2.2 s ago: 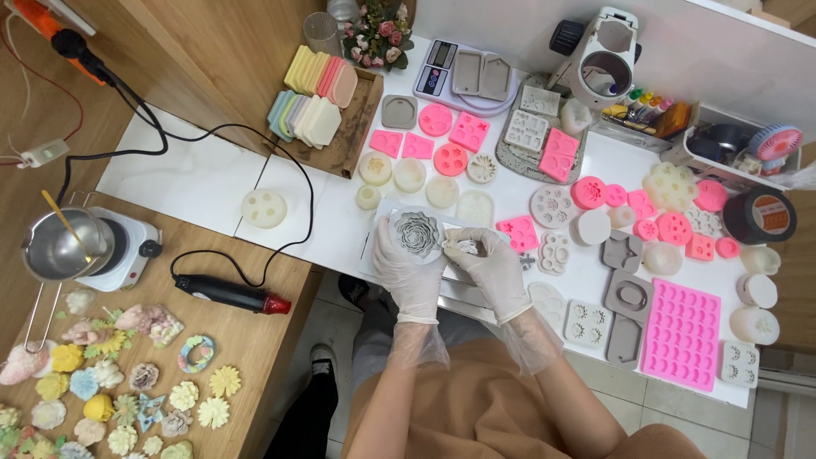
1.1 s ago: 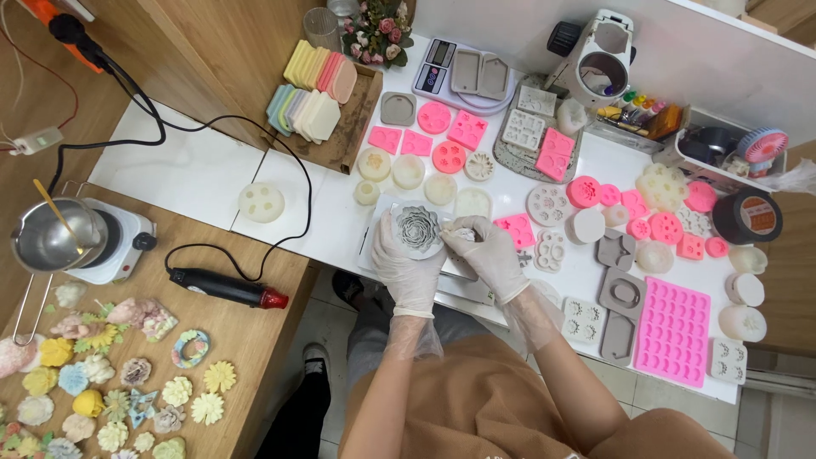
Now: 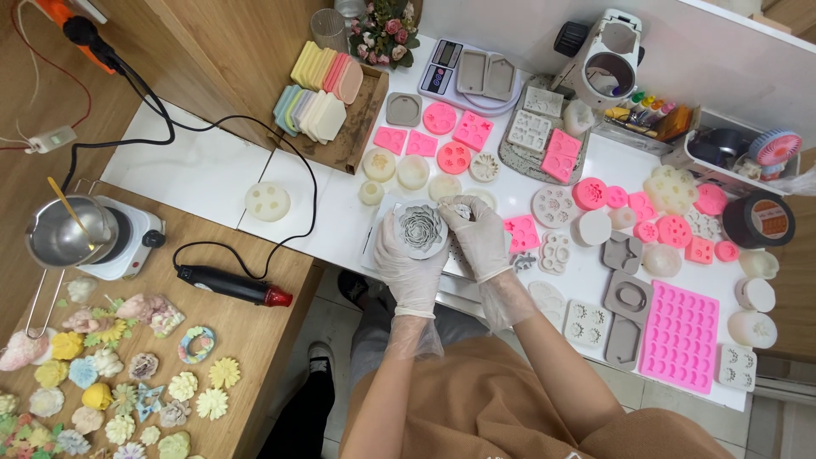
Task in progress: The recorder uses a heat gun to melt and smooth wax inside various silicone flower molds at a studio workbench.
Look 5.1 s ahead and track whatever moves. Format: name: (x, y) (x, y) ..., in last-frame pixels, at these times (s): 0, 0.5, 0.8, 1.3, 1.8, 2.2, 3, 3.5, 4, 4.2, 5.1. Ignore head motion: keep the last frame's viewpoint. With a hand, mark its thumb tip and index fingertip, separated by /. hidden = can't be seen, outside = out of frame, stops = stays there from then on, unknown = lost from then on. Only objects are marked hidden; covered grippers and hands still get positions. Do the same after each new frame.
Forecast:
round grey succulent silicone mold: (420, 229) (417, 230) (431, 237) (433, 236) (431, 236) (431, 235) (431, 237) (429, 236) (431, 236) (430, 236) (454, 248)
crumpled white tissue: (460, 212) (472, 216) (484, 226) (486, 238) (481, 243) (487, 234) (476, 220) (472, 226) (485, 209) (501, 224) (492, 231)
left hand: (450, 237)/(390, 213) (449, 240)/(375, 216) (451, 257)/(401, 203) (466, 252)/(393, 209) (456, 242)/(397, 206) (462, 239)/(399, 204) (459, 240)/(399, 204) (459, 244)/(398, 204) (464, 244)/(391, 211) (462, 244)/(388, 213) (474, 275)/(437, 211)
right hand: (442, 208)/(447, 204) (476, 205)/(470, 197) (488, 223)/(479, 218) (471, 238)/(468, 229) (461, 241)/(464, 240) (470, 235)/(474, 229) (462, 220)/(465, 215) (454, 226)/(458, 222) (475, 208)/(478, 206) (491, 221)/(490, 216) (501, 229)/(490, 213)

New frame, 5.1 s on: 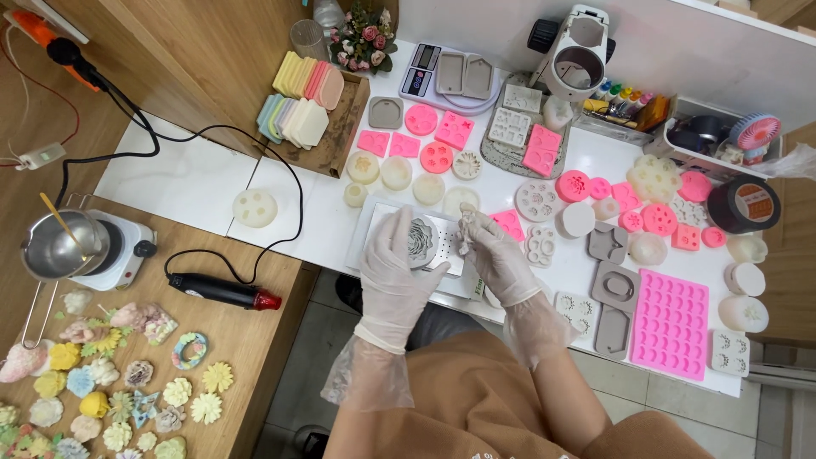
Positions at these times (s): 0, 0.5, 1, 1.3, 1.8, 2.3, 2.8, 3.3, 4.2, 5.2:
crumpled white tissue: (467, 227) (458, 242) (442, 250) (452, 251) (461, 251) (450, 260) (454, 250) (447, 265) (440, 273) (451, 294)
left hand: (446, 269)/(403, 206) (442, 245)/(444, 226) (430, 251)/(429, 233) (448, 256)/(452, 244) (451, 259)/(451, 244) (440, 259)/(442, 245) (435, 260)/(434, 244) (420, 260)/(438, 236) (421, 271)/(438, 253) (441, 285)/(448, 273)
right hand: (474, 224)/(465, 210) (459, 252)/(466, 243) (462, 276)/(470, 253) (468, 259)/(470, 248) (482, 243)/(478, 244) (485, 245)/(487, 214) (481, 248)/(482, 232) (485, 285)/(491, 251) (449, 273)/(445, 254) (454, 292)/(458, 298)

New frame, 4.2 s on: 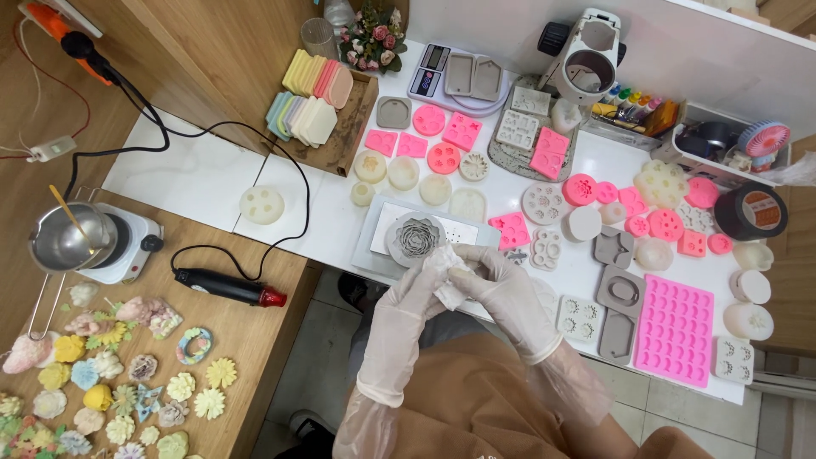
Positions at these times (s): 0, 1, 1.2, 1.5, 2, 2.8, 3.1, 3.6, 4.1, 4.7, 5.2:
crumpled white tissue: (445, 274) (455, 295) (451, 293) (433, 271) (497, 258) (463, 235) (469, 232) (454, 231) (451, 218) (470, 243) (463, 235)
left hand: (426, 272)/(443, 254) (446, 287)/(452, 274) (442, 288)/(448, 274) (427, 278)/(423, 257) (435, 294)/(376, 255) (447, 255)/(383, 223) (449, 255)/(384, 226) (445, 256)/(384, 224) (442, 259)/(380, 219) (452, 265)/(376, 218) (450, 255)/(391, 221)
right hand: (454, 274)/(449, 255) (459, 294)/(462, 300) (460, 294)/(459, 299) (455, 271)/(441, 248) (495, 255)/(490, 245) (453, 235)/(458, 229) (468, 227)/(469, 224) (442, 231)/(446, 233) (442, 215)/(445, 213) (464, 242)/(462, 236) (451, 236)/(458, 230)

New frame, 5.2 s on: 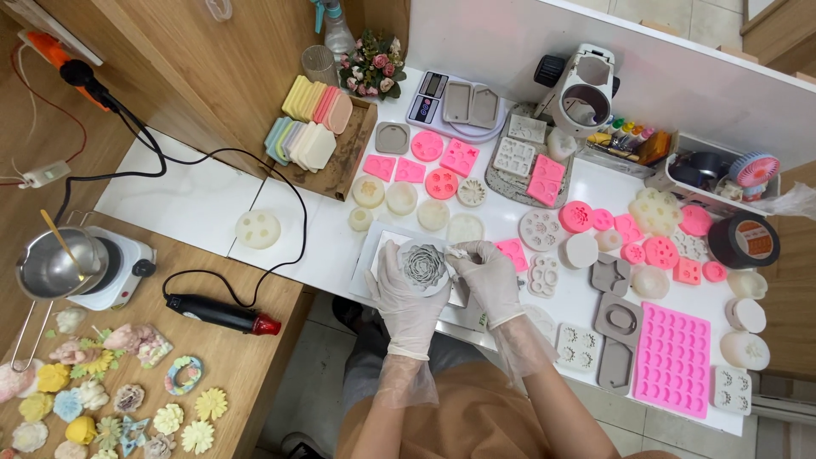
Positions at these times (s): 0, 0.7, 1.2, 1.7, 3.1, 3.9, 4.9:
round grey succulent silicone mold: (422, 266) (418, 264) (424, 265) (428, 269) (443, 268) (423, 260) (421, 265)
crumpled white tissue: (462, 258) (469, 262) (466, 264) (468, 247) (483, 268) (464, 262) (467, 238)
left hand: (448, 277)/(390, 243) (437, 292)/(389, 218) (449, 276)/(391, 241) (455, 280)/(397, 243) (465, 279)/(417, 246) (447, 273)/(385, 223) (439, 289)/(392, 219)
right hand: (449, 258)/(456, 252) (467, 259)/(465, 254) (452, 264)/(453, 260) (455, 247)/(460, 241) (474, 262)/(476, 257) (454, 261)/(455, 257) (459, 239)/(462, 238)

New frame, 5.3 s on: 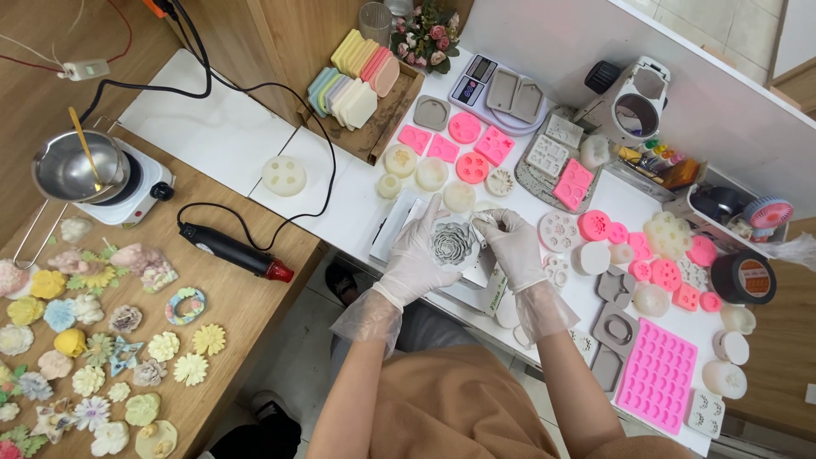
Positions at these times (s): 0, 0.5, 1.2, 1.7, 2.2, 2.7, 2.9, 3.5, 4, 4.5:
crumpled white tissue: (487, 222) (490, 229) (488, 225) (490, 250) (516, 249) (493, 248) (508, 246) (502, 250) (494, 245) (512, 247)
right hand: (475, 223)/(480, 222) (480, 229)/(484, 231) (477, 224)/(481, 222) (481, 249)/(482, 244) (506, 246)/(511, 243) (483, 244)/(488, 240) (498, 242)/(503, 240) (494, 244)/(501, 242) (485, 244)/(491, 242) (503, 242)/(510, 243)

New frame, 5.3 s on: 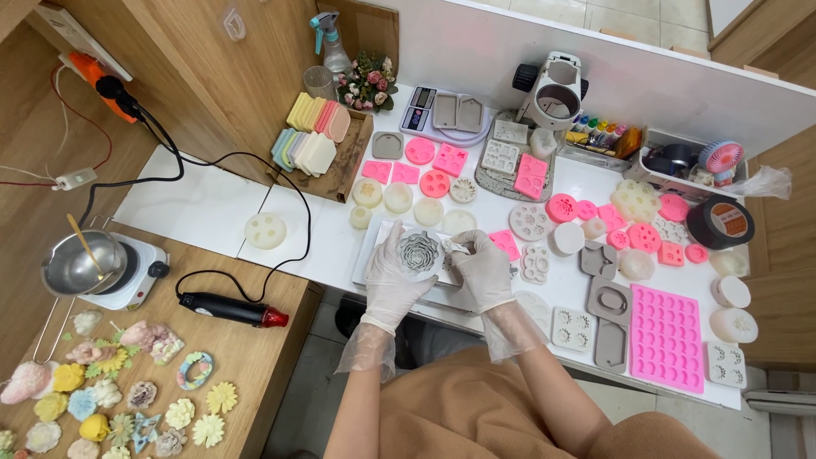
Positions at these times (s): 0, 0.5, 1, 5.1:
crumpled white tissue: (458, 247) (532, 238) (519, 243) hidden
left hand: (435, 278)/(395, 219) (436, 265)/(389, 224) (389, 239)/(437, 234) (191, 297)/(178, 312)
right hand: (451, 250)/(458, 242) (517, 237)/(522, 235) (507, 243)/(509, 238) unknown

